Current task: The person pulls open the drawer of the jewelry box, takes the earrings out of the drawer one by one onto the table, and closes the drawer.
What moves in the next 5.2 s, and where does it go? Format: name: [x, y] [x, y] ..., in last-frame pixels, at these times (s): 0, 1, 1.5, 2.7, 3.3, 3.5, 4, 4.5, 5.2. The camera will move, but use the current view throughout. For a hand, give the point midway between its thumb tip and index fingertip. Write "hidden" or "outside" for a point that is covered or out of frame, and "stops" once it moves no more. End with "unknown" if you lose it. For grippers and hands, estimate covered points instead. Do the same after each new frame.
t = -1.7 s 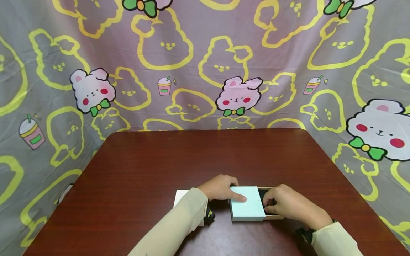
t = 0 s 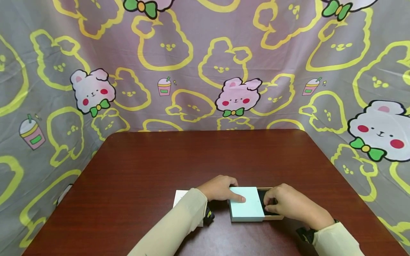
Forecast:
small pearl earring: [265, 209] [268, 206] [271, 204] [278, 203] [282, 204] [283, 203] [284, 204] [287, 204] [289, 206]
right hand: [266, 209] [269, 207] [269, 206] [277, 205] [281, 205] [282, 205] [284, 206] [286, 206] [290, 209]

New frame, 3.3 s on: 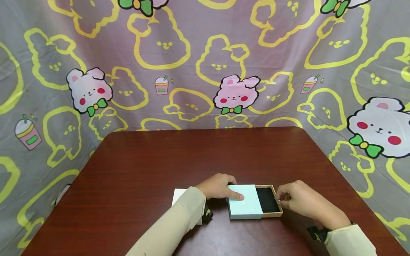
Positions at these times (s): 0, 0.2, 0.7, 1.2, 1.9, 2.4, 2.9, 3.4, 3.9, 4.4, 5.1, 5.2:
small pearl earring: [279, 202] [281, 201] [282, 202] [285, 202] [287, 204] [290, 205] [290, 205] [291, 206] stops
right hand: [279, 203] [279, 203] [282, 204] [284, 204] [287, 207] [289, 207] [289, 209] [291, 209] [291, 209] [291, 210] [285, 201] [284, 199]

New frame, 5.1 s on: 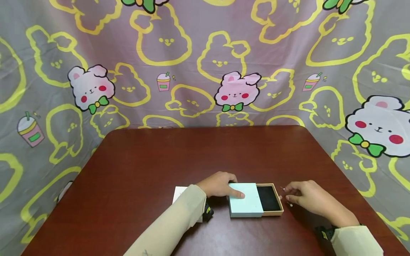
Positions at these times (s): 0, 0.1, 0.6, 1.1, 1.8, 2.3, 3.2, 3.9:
right hand: [286, 198] [285, 196] [280, 194] [277, 196] [278, 199] [278, 199] [276, 198] [273, 198]

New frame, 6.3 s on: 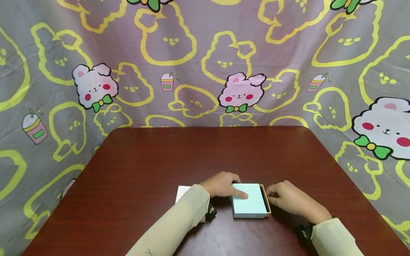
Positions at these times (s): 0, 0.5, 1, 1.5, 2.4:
left hand: [244, 193] [244, 193] [244, 193] [244, 193] [244, 182]

